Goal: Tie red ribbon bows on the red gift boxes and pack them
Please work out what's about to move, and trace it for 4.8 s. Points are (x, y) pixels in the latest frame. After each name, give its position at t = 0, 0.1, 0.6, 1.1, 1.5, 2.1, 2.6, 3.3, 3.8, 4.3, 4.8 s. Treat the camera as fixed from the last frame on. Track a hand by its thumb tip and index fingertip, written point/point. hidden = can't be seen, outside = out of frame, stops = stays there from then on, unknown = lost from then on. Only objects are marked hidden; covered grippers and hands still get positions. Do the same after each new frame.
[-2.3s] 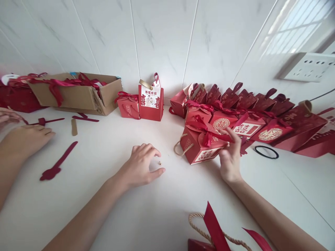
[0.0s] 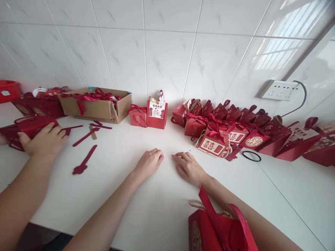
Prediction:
left hand: (161, 156)/(163, 160) (160, 154)/(161, 158) (153, 152)/(157, 145) (149, 148)/(148, 140) (159, 151)/(156, 141) (141, 140)/(141, 139) (159, 161)/(159, 151) (150, 159)/(151, 148) (150, 160)/(155, 151) (156, 159)/(161, 165) (157, 160)/(163, 165)
right hand: (177, 165)/(170, 157) (176, 165)/(168, 157) (157, 154)/(151, 149) (167, 149)/(160, 145) (181, 159)/(176, 155) (196, 155)/(191, 159) (204, 179)/(196, 172) (183, 154)/(176, 150) (185, 170)/(179, 165) (177, 160)/(171, 154) (170, 155)/(164, 151)

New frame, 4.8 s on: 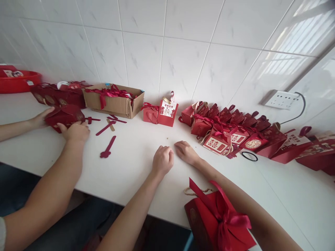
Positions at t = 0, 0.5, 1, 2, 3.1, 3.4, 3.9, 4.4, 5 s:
red gift box with round gold emblem, satin bow and rope handles: (217, 223) (217, 223) (217, 223) (220, 222) (237, 225) (228, 223) (229, 224) (223, 219) (226, 222)
left hand: (169, 152)/(173, 157) (169, 151)/(172, 157) (171, 151)/(173, 151) (209, 211)/(199, 220) (207, 215)/(202, 197) (216, 209)/(211, 184) (223, 233)/(218, 227) outside (226, 207)/(219, 208)
right hand: (178, 149)/(173, 146) (173, 148)/(170, 144) (219, 163)/(216, 172) (247, 213)/(249, 229) (279, 244)/(260, 212) outside/(255, 208) outside/(251, 199) (226, 250)/(248, 201) (223, 248)/(248, 201)

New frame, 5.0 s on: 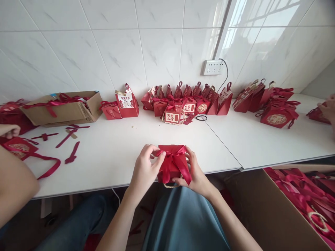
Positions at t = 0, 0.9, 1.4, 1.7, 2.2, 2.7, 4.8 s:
red gift box with round gold emblem, satin bow and rope handles: (172, 164) (175, 169) (174, 169) (174, 168) (175, 166) (264, 135) (257, 168)
left hand: (165, 153)/(162, 156) (177, 183)/(180, 186) (174, 183)/(177, 186) (166, 180)/(167, 183) (150, 158)/(150, 164) (176, 152)/(174, 146) (267, 228)/(273, 234)
right hand: (173, 180)/(185, 145) (175, 183)/(192, 154) (175, 182)/(193, 154) (174, 185)/(193, 155) (175, 183)/(192, 150) (292, 150)/(265, 122) (288, 175)/(251, 162)

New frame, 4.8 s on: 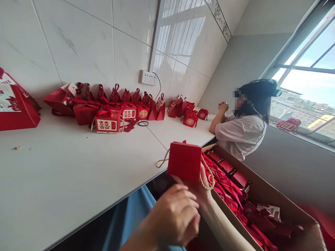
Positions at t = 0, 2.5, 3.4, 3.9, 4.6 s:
red gift box with cream rectangular label, ribbon and rope handles: (108, 121) (108, 121) (102, 128) (115, 135) (124, 154)
red gift box with round gold emblem, satin bow and rope handles: (185, 162) (224, 171) hidden hidden hidden
left hand: (196, 212)/(199, 215) (150, 183)/(149, 165) (80, 204)/(87, 196) (81, 203)/(87, 193) (85, 200)/(85, 191)
right hand: (200, 161)/(181, 159) (225, 171)/(226, 170) (107, 132)/(111, 121) (131, 129)/(116, 135) (144, 143)/(134, 141)

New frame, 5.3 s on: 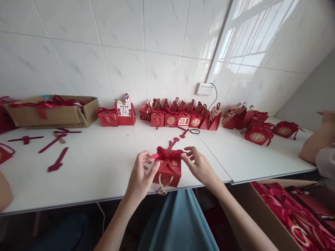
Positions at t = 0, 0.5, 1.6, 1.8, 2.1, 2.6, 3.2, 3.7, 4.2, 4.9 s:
red gift box with cream rectangular label, ribbon and rope handles: (167, 169) (169, 170) (158, 169) (157, 170) (160, 170) (160, 170) (160, 170) (161, 171) (161, 173) (158, 173)
left hand: (157, 160)/(151, 154) (153, 157)/(150, 164) (151, 159)/(153, 158) (151, 159)/(153, 160) (153, 157)/(154, 158) (153, 158)/(154, 160) (155, 156)/(155, 160) (155, 159)/(156, 161) (149, 151)/(149, 151) (123, 150)/(123, 151)
right hand: (182, 153)/(184, 154) (185, 148)/(185, 154) (157, 156)/(156, 159) (158, 158)/(158, 160) (162, 156)/(162, 160) (165, 156)/(165, 160) (166, 159)/(166, 161) (166, 158)/(166, 159) (167, 157)/(167, 154) (168, 158)/(172, 160)

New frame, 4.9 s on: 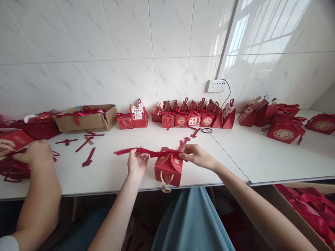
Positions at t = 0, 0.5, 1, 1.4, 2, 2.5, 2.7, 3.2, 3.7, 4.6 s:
left hand: (138, 148)/(138, 149) (130, 144)/(129, 146) (122, 145)/(120, 145) (127, 142)/(126, 142) (129, 141)/(126, 137) (148, 110)/(151, 116) (159, 109)/(162, 115) (160, 110)/(159, 114) (168, 118)/(167, 122) (167, 118)/(167, 129)
right hand: (177, 156)/(182, 157) (196, 138)/(194, 139) (198, 150)/(195, 150) (214, 142)/(213, 136) (242, 137)/(234, 142) (197, 101)/(197, 110) (181, 94)/(183, 104) (163, 104)/(168, 109) (157, 113)/(163, 106) (162, 143)/(165, 140)

